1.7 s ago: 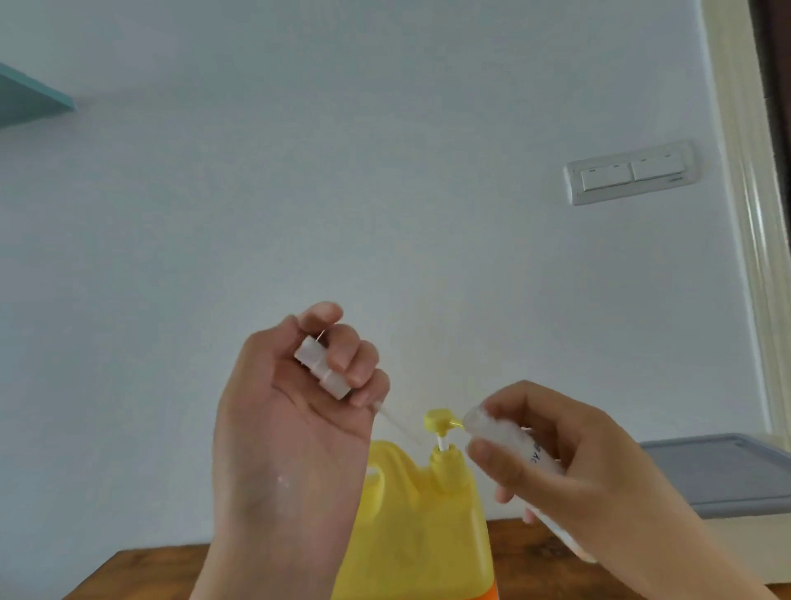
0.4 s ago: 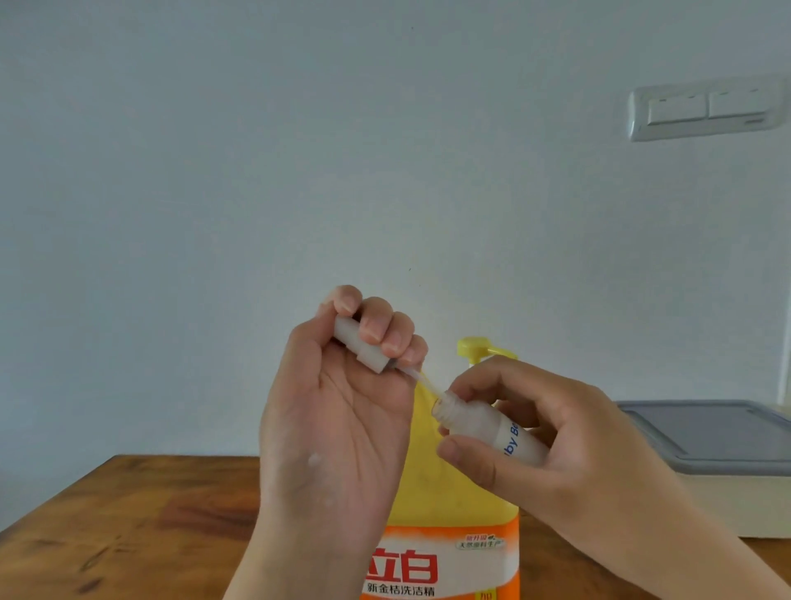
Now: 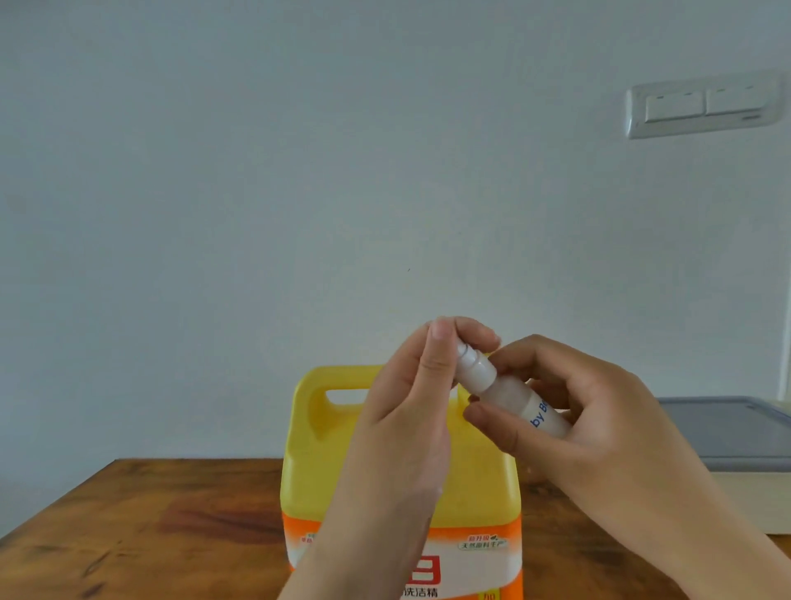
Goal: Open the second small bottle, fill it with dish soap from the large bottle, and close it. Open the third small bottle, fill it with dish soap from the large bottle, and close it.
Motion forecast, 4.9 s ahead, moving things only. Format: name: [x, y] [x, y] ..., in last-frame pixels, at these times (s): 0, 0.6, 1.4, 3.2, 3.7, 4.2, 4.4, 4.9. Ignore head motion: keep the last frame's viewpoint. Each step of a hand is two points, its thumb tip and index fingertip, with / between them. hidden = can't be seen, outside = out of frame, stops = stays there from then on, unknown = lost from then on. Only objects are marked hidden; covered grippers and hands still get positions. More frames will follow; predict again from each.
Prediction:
white Baby Beluga spray bottle: [534, 414] [528, 417] [542, 432] [452, 471] outside outside outside outside
white spray nozzle with dip tube: [470, 365] [449, 360] [497, 330] [404, 339] [341, 471] outside outside outside
white screw cap: hidden hidden hidden hidden outside outside outside [501, 565]
left hand: [444, 317]/[499, 345] [478, 352]/[461, 354] [458, 352]/[446, 319] [430, 323]/[453, 326] [384, 472]/[421, 512] outside outside [406, 595]/[424, 534]
right hand: [477, 428]/[478, 376] [445, 415]/[469, 347] [452, 416]/[485, 297] unknown

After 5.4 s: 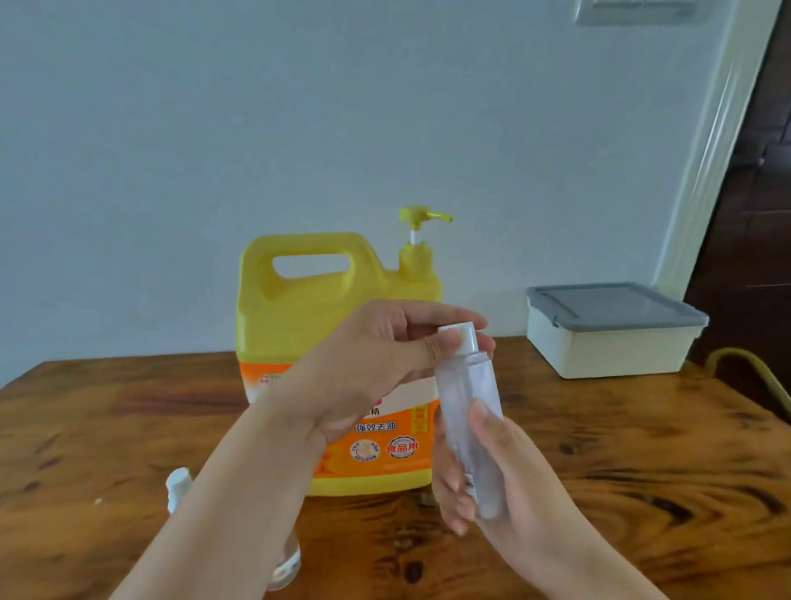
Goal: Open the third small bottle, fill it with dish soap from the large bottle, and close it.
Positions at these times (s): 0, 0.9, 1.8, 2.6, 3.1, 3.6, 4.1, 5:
frosted square small bottle: [473, 427] [480, 413] [559, 378] [510, 312] [479, 269] [474, 265] [467, 254] [476, 251]
white screw cap: [459, 339] [461, 325] [508, 543] hidden hidden hidden hidden hidden
yellow soap pump head: [417, 215] [417, 215] [417, 215] [417, 215] [427, 213] [434, 235] [424, 215] [423, 215]
left hand: [460, 335]/[478, 326] [469, 329]/[484, 304] [537, 517]/[516, 539] unknown
right hand: [464, 402]/[434, 433] [452, 410]/[449, 409] [545, 363]/[530, 389] unknown

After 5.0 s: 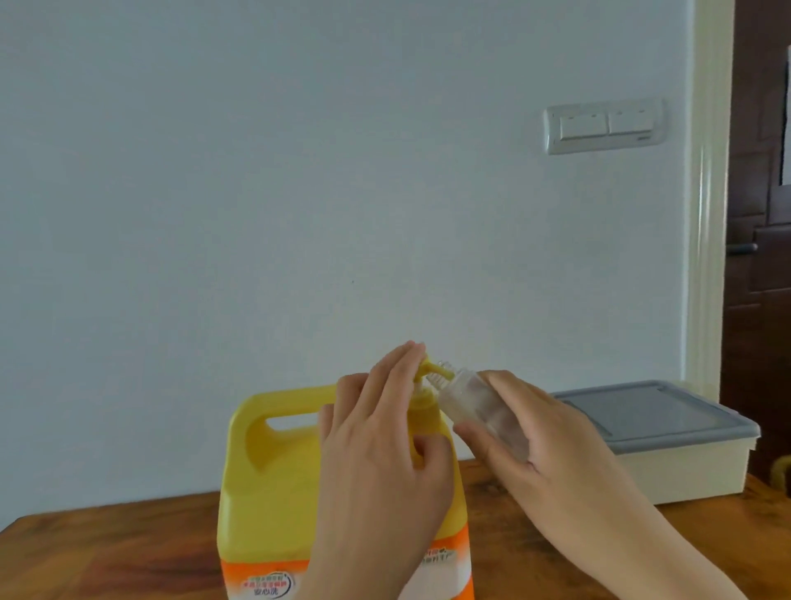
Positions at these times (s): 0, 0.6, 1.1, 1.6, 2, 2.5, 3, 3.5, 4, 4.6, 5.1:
yellow soap pump head: [424, 366] [422, 370] [427, 373] [425, 378] [420, 367] [414, 376] [415, 382] [414, 375] [410, 366] stops
left hand: [431, 432]/[428, 343] [417, 430]/[432, 345] [429, 444]/[429, 345] [428, 411]/[440, 359] [431, 343]/[438, 372] [440, 361]/[429, 393] [475, 361]/[457, 397] [477, 348]/[489, 393] [446, 327]/[480, 371] [449, 332]/[473, 377] [441, 324]/[467, 375]
right hand: [458, 427]/[462, 397] [454, 433]/[462, 381] [452, 433]/[465, 385] [460, 437]/[466, 381] [463, 425]/[466, 370] [463, 431]/[466, 373] [453, 441]/[456, 386] [454, 437]/[453, 364] [462, 430]/[466, 372] [458, 426]/[469, 366] [457, 428]/[467, 373]

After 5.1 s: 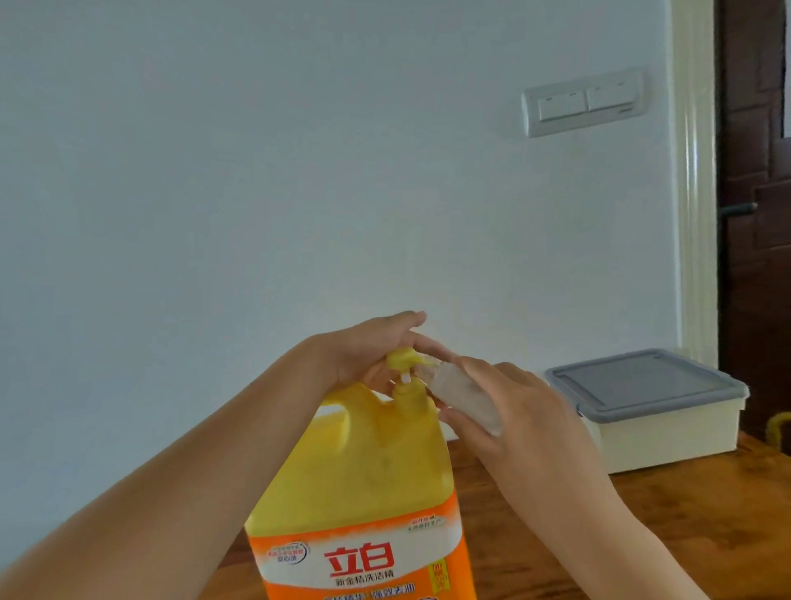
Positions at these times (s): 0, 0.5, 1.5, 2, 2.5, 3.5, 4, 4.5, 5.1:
yellow soap pump head: [404, 359] [411, 367] [420, 373] [424, 376] [426, 377] [421, 373] [419, 366] [420, 366] [428, 373]
left hand: [427, 317]/[455, 362] [429, 325]/[440, 369] [429, 366]/[434, 386] [423, 401]/[432, 356] [418, 407]/[428, 361] [387, 406]/[408, 377] [384, 375]/[401, 372] [382, 363]/[397, 361] [379, 370]/[402, 376]

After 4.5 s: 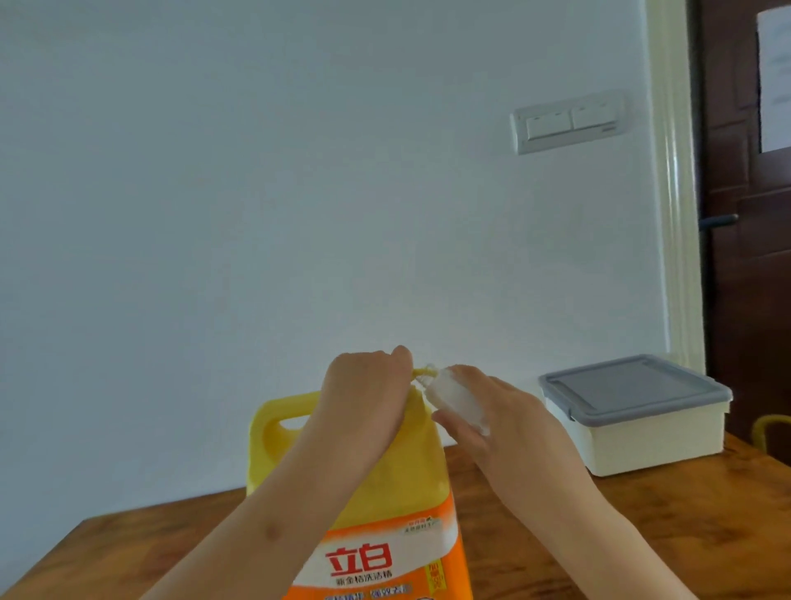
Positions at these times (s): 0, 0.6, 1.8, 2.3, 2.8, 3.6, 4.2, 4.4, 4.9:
frosted square small bottle: [460, 401] [465, 410] [458, 404] [462, 408] [461, 425] [464, 431] [462, 427] [463, 426] [480, 465]
yellow soap pump head: [417, 372] [424, 379] [413, 368] [412, 368] [420, 379] [423, 383] [421, 377] [421, 376] [400, 361]
left hand: [380, 370]/[394, 367] [377, 376]/[399, 382] [376, 362]/[393, 352] [378, 364]/[389, 359] [374, 373]/[392, 370] [378, 379]/[394, 382] [376, 376]/[393, 375] [377, 373]/[392, 375] [364, 387]/[397, 326]
right hand: [434, 407]/[443, 366] [439, 414]/[444, 372] [433, 412]/[438, 363] [435, 410]/[437, 368] [434, 414]/[438, 392] [441, 416]/[439, 397] [440, 412]/[437, 394] [444, 412]/[436, 392] [473, 433]/[447, 413]

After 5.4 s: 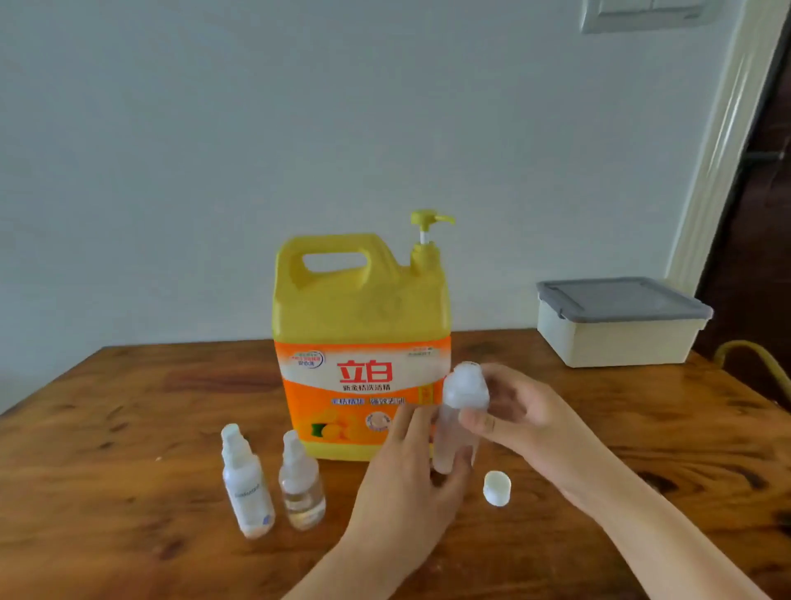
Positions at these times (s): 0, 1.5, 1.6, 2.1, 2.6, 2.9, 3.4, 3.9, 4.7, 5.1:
frosted square small bottle: [460, 421] [455, 476] [455, 475] [454, 476] [454, 477] [453, 477] [453, 478] [456, 481] stops
white screw cap: [497, 487] [433, 415] [441, 414] [446, 422] [457, 422] [443, 421] [443, 424] [443, 427] [451, 433] [445, 431]
left hand: [478, 446]/[468, 406] [473, 494]/[454, 467] [471, 492]/[453, 467] [468, 489]/[452, 458] [467, 485]/[449, 450] [467, 486]/[451, 453] [465, 489]/[453, 454] [469, 494]/[454, 458] [474, 507]/[464, 469] [476, 505]/[459, 466]
right hand: [457, 414]/[450, 377] [441, 423]/[433, 400] [448, 421]/[436, 397] [450, 437]/[433, 403] [477, 388]/[463, 383] [450, 431]/[431, 381] [450, 435]/[428, 390] [449, 434]/[429, 394] [450, 448]/[441, 417] [436, 448]/[435, 416]

